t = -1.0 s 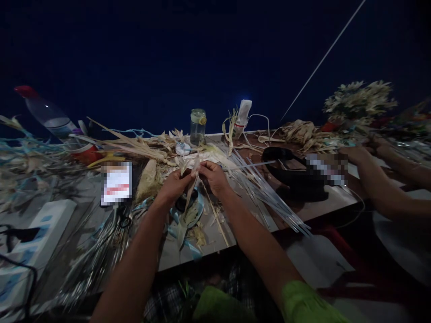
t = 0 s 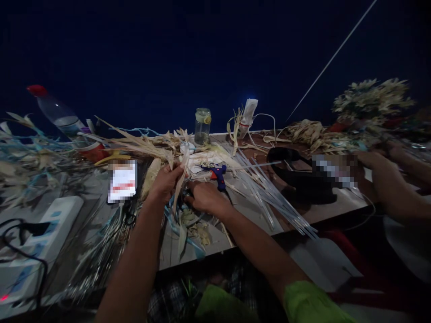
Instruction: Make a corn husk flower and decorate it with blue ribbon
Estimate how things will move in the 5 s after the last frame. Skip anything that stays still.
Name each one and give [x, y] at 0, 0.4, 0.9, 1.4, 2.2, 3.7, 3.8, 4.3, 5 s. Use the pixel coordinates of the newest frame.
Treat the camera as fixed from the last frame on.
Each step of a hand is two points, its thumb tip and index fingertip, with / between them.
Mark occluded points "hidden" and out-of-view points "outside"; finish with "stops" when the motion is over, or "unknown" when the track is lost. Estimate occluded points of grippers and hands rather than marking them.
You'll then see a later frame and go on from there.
pale corn husk piece: [180, 182] [185, 179] [185, 181] [184, 176] [187, 162] [189, 178] [189, 178] [188, 177] [189, 167]
black-handled scissors: [188, 195] [193, 190] [189, 196] [195, 184] [207, 169] [209, 181] [209, 181] [209, 179] [202, 165]
left hand: [186, 166]/[184, 170] [191, 169]/[190, 173] [193, 170]/[190, 174] [188, 165]/[186, 167] [188, 167]/[188, 165] [191, 176]/[189, 180] [191, 177]/[189, 180] [191, 176]/[187, 181] [191, 168]/[185, 168]
right hand: [187, 198]/[188, 187] [191, 193]/[191, 186] [190, 202]/[191, 196] [194, 194]/[190, 181] [207, 176]/[202, 176] [210, 191]/[202, 183] [210, 192]/[203, 184] [209, 188]/[204, 185] [190, 175]/[194, 159]

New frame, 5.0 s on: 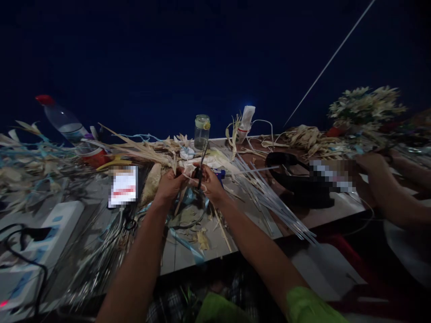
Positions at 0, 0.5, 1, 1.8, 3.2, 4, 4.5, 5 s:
pale corn husk piece: [189, 172] [190, 181] [177, 174] [185, 172] [195, 181] [200, 177] [194, 172] [197, 169]
black-handled scissors: [201, 170] [200, 167] [196, 175] [193, 184] [187, 201] stops
left hand: [191, 173]/[184, 173] [192, 174]/[188, 174] [172, 166]/[167, 169] [183, 169]/[177, 172] [193, 176]/[190, 176] unknown
right hand: [190, 180]/[194, 164] [193, 177]/[195, 168] [193, 181]/[196, 170] [192, 188]/[191, 179] [198, 173]/[199, 176] [208, 168]/[206, 175] [209, 164]/[201, 170] [199, 175]/[199, 174]

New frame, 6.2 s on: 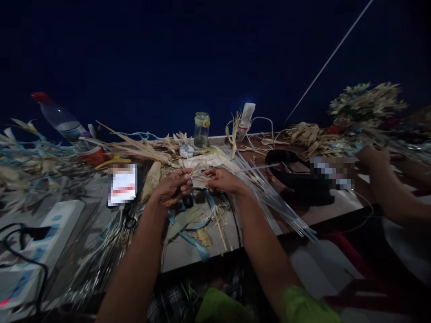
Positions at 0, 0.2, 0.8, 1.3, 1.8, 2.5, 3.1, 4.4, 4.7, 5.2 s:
pale corn husk piece: [199, 179] [202, 186] [192, 163] [199, 167] [197, 166] [187, 161] [188, 163] [184, 161] [181, 159] [195, 166]
black-handled scissors: [187, 200] [187, 200] [187, 200] [187, 200] [187, 200] [187, 194] [190, 192] [202, 170] [204, 167] [216, 161]
light blue ribbon: [191, 240] [191, 240] [191, 240] [191, 240] [191, 240] [191, 240] [191, 240] [189, 220] stops
left hand: [192, 177]/[192, 172] [197, 183]/[197, 180] [184, 170]/[180, 172] [193, 172]/[189, 174] [196, 174]/[191, 172] [181, 167]/[173, 168] [182, 168]/[174, 169] [176, 165]/[170, 167] [175, 165]/[168, 167] [188, 173]/[184, 171]
right hand: [204, 185]/[201, 177] [207, 192]/[201, 184] [215, 164]/[213, 160] [199, 169]/[200, 172] [197, 170]/[197, 174] [186, 197]/[187, 188] [191, 197]/[193, 187] [203, 172]/[201, 170] [202, 174]/[201, 168] [202, 167]/[208, 160]

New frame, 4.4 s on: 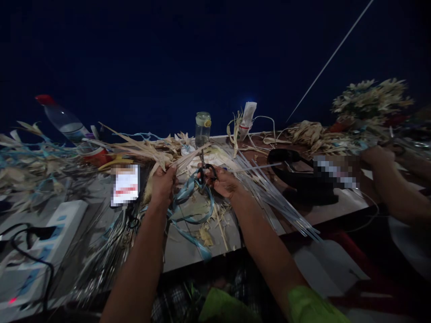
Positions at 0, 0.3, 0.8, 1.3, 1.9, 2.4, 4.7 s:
pale corn husk piece: [185, 161] [182, 159] [196, 166] [198, 168] [198, 169] [187, 165] [185, 167]
black-handled scissors: [203, 170] [205, 167] [217, 161] [218, 160] [218, 162] [204, 168] hidden
left hand: [177, 166]/[171, 167] [176, 166]/[169, 167] [189, 173]/[185, 172] [192, 173]/[192, 168] [193, 174]/[194, 167] [180, 169]/[178, 164] [178, 170]/[175, 166]
right hand: [205, 172]/[202, 170] [203, 174]/[202, 168] [203, 167]/[209, 160] [206, 166]/[211, 160] [205, 166]/[210, 161] [195, 173]/[197, 167] unknown

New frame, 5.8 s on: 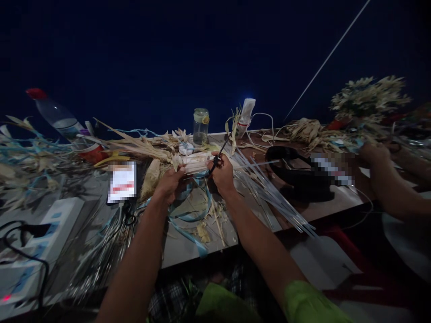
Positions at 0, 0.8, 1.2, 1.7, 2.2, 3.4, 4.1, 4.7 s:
pale corn husk piece: [196, 163] [191, 166] [194, 165] [195, 165] [195, 166] [172, 159] [178, 160] [178, 162]
black-handled scissors: [218, 157] [212, 158] [212, 158] [212, 158] [214, 159] [198, 172] [194, 184] [193, 182]
left hand: [186, 168]/[188, 166] [189, 169]/[184, 171] [190, 169]/[184, 172] [192, 171]/[191, 167] [192, 172]/[187, 172] [173, 163]/[166, 163] [179, 164]/[171, 165] [180, 165]/[174, 166]
right hand: [208, 161]/[212, 154] [200, 165]/[204, 156] [201, 167]/[204, 157] [201, 167]/[204, 157] [204, 164]/[207, 157] [192, 181]/[194, 180] [189, 194]/[191, 192] [187, 191]/[187, 188]

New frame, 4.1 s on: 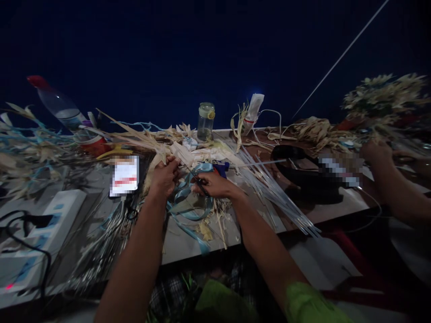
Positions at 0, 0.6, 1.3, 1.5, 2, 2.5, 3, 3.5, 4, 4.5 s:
pale corn husk piece: [182, 155] [182, 157] [181, 158] [181, 158] [181, 156] [181, 156] [188, 157] [190, 158] [191, 156] [196, 159]
black-handled scissors: [197, 180] [197, 179] [195, 176] [195, 176] [194, 176] [194, 176] [195, 176] [196, 174] [197, 174] [213, 159]
left hand: [183, 159]/[175, 160] [184, 160]/[178, 161] [186, 161]/[178, 163] [185, 160]/[178, 162] [185, 160]/[177, 162] [184, 161]/[176, 162] [189, 163]/[182, 165] [190, 164]/[184, 166] stops
right hand: [192, 191]/[194, 189] [190, 187]/[190, 184] [188, 184]/[188, 185] [188, 184]/[188, 185] [188, 184]/[187, 185] [188, 186]/[189, 185] [188, 183]/[189, 182] [188, 181]/[189, 181] [190, 179]/[191, 181] [206, 160]/[205, 161]

